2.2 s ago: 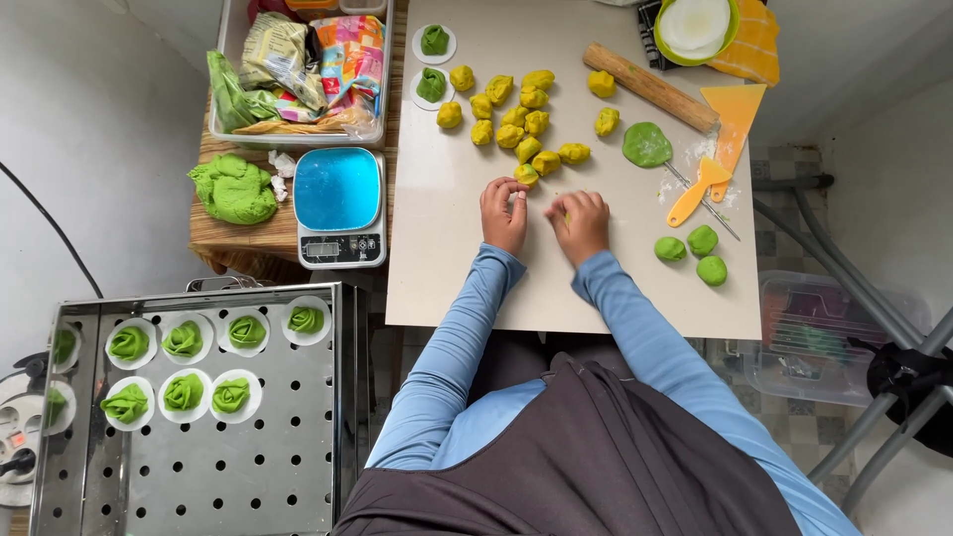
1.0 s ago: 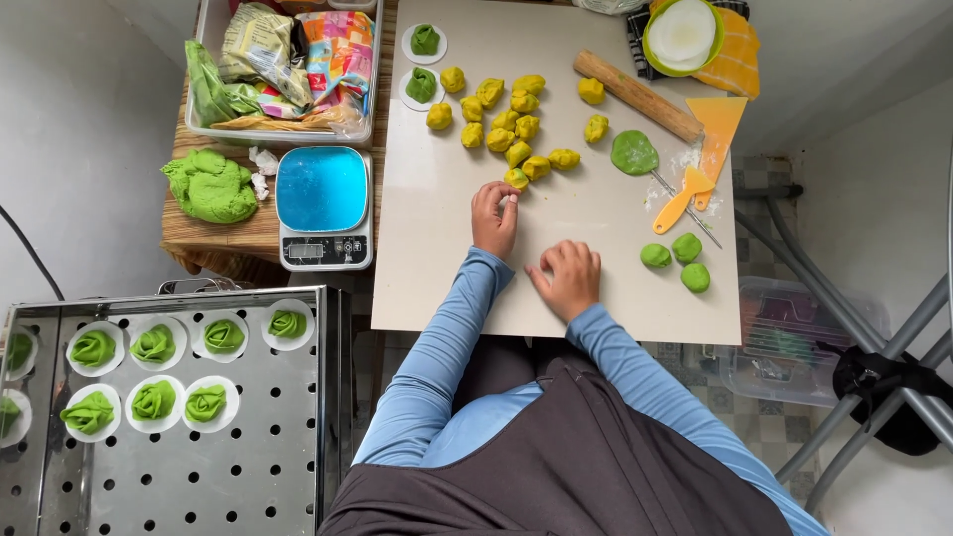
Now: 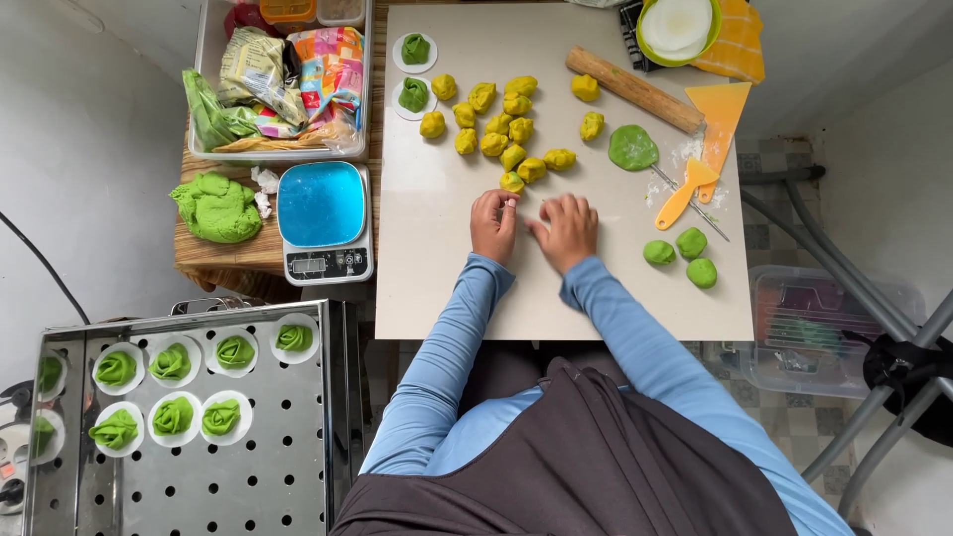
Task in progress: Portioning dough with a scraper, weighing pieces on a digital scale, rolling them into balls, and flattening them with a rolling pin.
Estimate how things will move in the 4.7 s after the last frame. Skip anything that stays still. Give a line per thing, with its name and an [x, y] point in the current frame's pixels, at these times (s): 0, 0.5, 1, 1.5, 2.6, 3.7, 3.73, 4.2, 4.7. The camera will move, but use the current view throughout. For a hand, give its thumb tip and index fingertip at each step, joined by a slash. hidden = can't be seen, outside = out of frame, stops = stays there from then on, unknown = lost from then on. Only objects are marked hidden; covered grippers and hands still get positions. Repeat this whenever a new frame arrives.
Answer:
right hand: [525, 222]/[546, 218] [528, 279]/[542, 278] [514, 228]/[523, 231] [525, 218]/[539, 216] [539, 271]/[540, 245] [517, 231]/[524, 203] [518, 238]/[525, 209] [530, 218]/[543, 194] [535, 241]/[546, 213]

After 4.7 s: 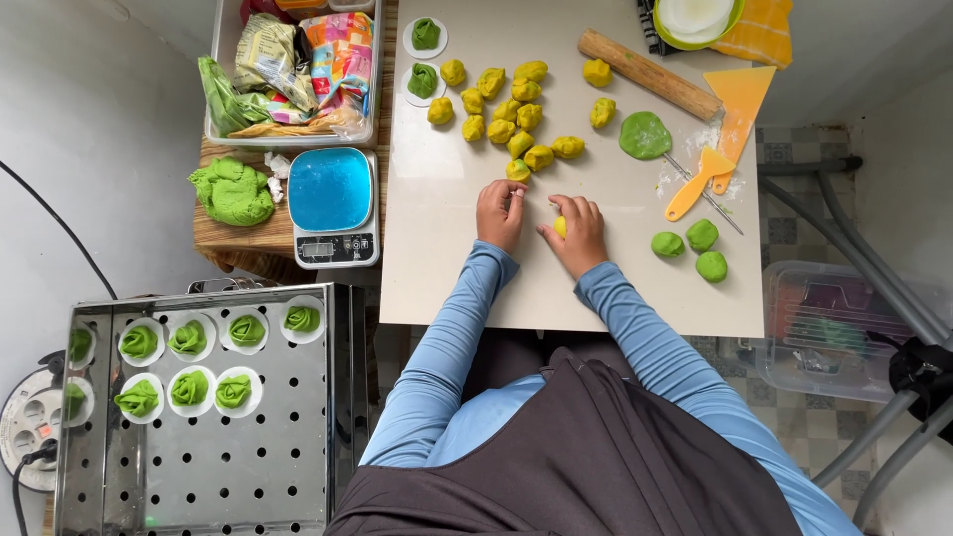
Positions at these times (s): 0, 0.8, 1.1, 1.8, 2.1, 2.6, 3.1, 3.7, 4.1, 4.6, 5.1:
left hand: [519, 189]/[524, 189] [555, 238]/[549, 225] [554, 240]/[549, 228] [556, 244]/[554, 238] [558, 245]/[559, 239] [559, 245]/[557, 239] [559, 246]/[557, 239] [557, 252]/[557, 242] [559, 255]/[561, 242] [557, 255]/[561, 243] [559, 238]/[556, 236]
right hand: [540, 228]/[552, 200] [554, 254]/[572, 205] [557, 251]/[568, 207] stops

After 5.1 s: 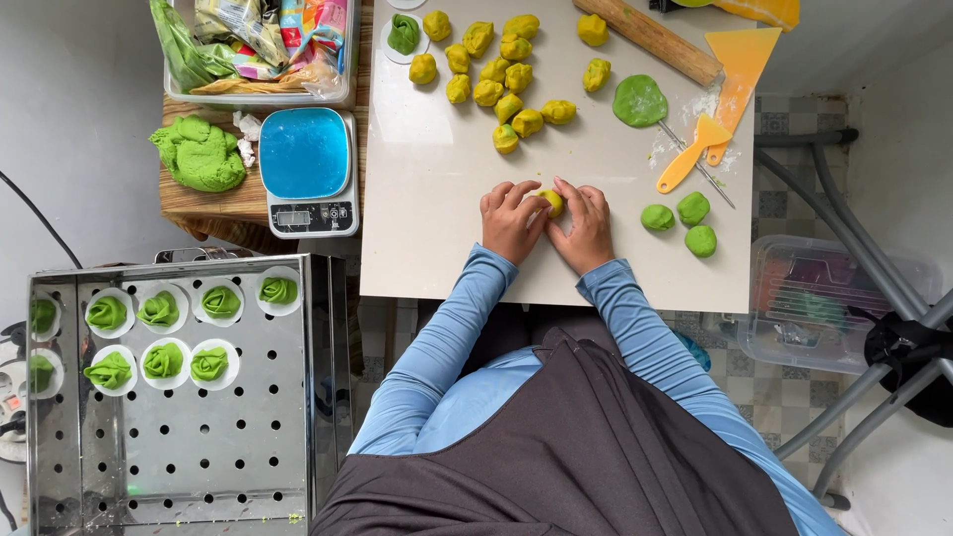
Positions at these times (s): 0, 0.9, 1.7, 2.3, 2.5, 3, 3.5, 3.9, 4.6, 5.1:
right hand: [549, 220]/[555, 180] [540, 219]/[543, 210] [546, 220]/[551, 220] [570, 204]/[575, 209] [582, 200]/[583, 206] [601, 198]/[596, 212] [575, 197]/[588, 210] stops

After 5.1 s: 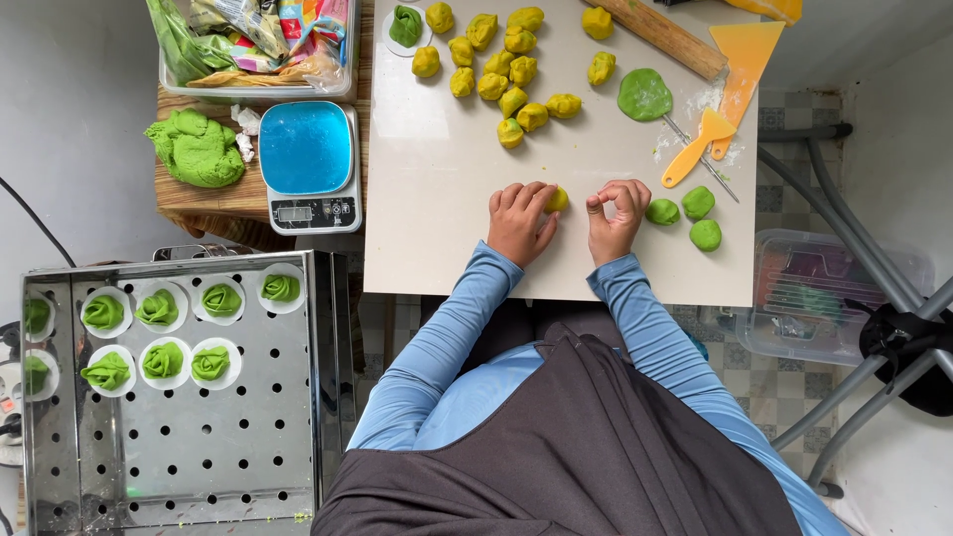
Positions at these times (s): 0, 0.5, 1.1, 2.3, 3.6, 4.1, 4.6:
smooth yellow dough piece: [554, 198] [553, 199] [553, 199] [555, 199] [541, 208] stops
wooden rolling pin: [652, 30] [652, 30] [652, 30] [655, 19] [543, 199] [537, 201] [539, 221]
left hand: [556, 214]/[554, 190] [533, 196]/[529, 172] [537, 198]/[535, 176] [567, 218]/[557, 173] [524, 165]/[490, 123] [513, 174]/[485, 132] [517, 200]/[490, 163]
right hand: [587, 196]/[599, 204] [594, 198]/[599, 210] [745, 153]/[738, 163] [669, 55]/[684, 33] [574, 174]/[581, 146] [574, 187]/[569, 159] [574, 209]/[579, 174]

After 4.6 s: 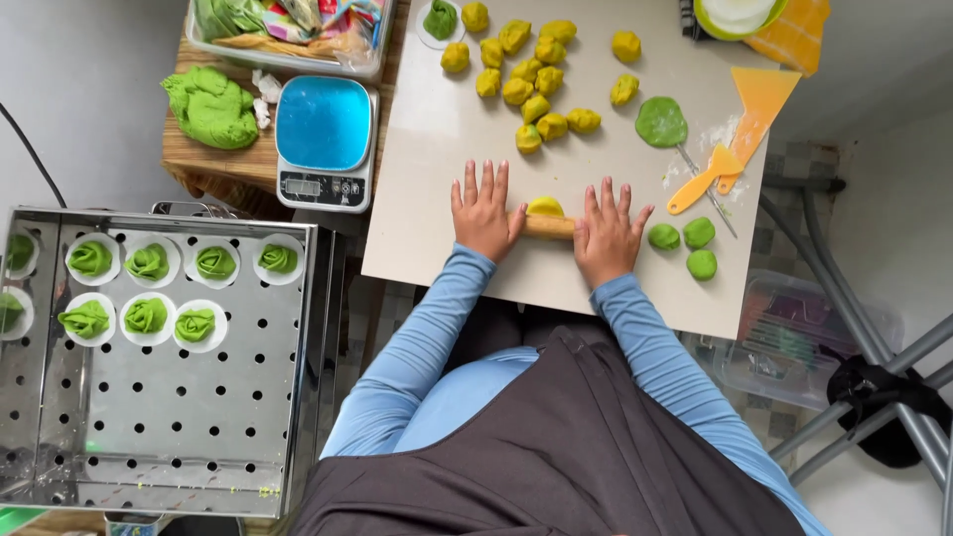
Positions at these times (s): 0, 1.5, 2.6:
wooden rolling pin: [546, 226] [549, 213] [551, 197]
left hand: [526, 204]/[506, 163] [532, 200]/[510, 150] [550, 157]/[500, 106]
right hand: [580, 220]/[589, 187] [574, 205]/[586, 168] [579, 178]/[594, 130]

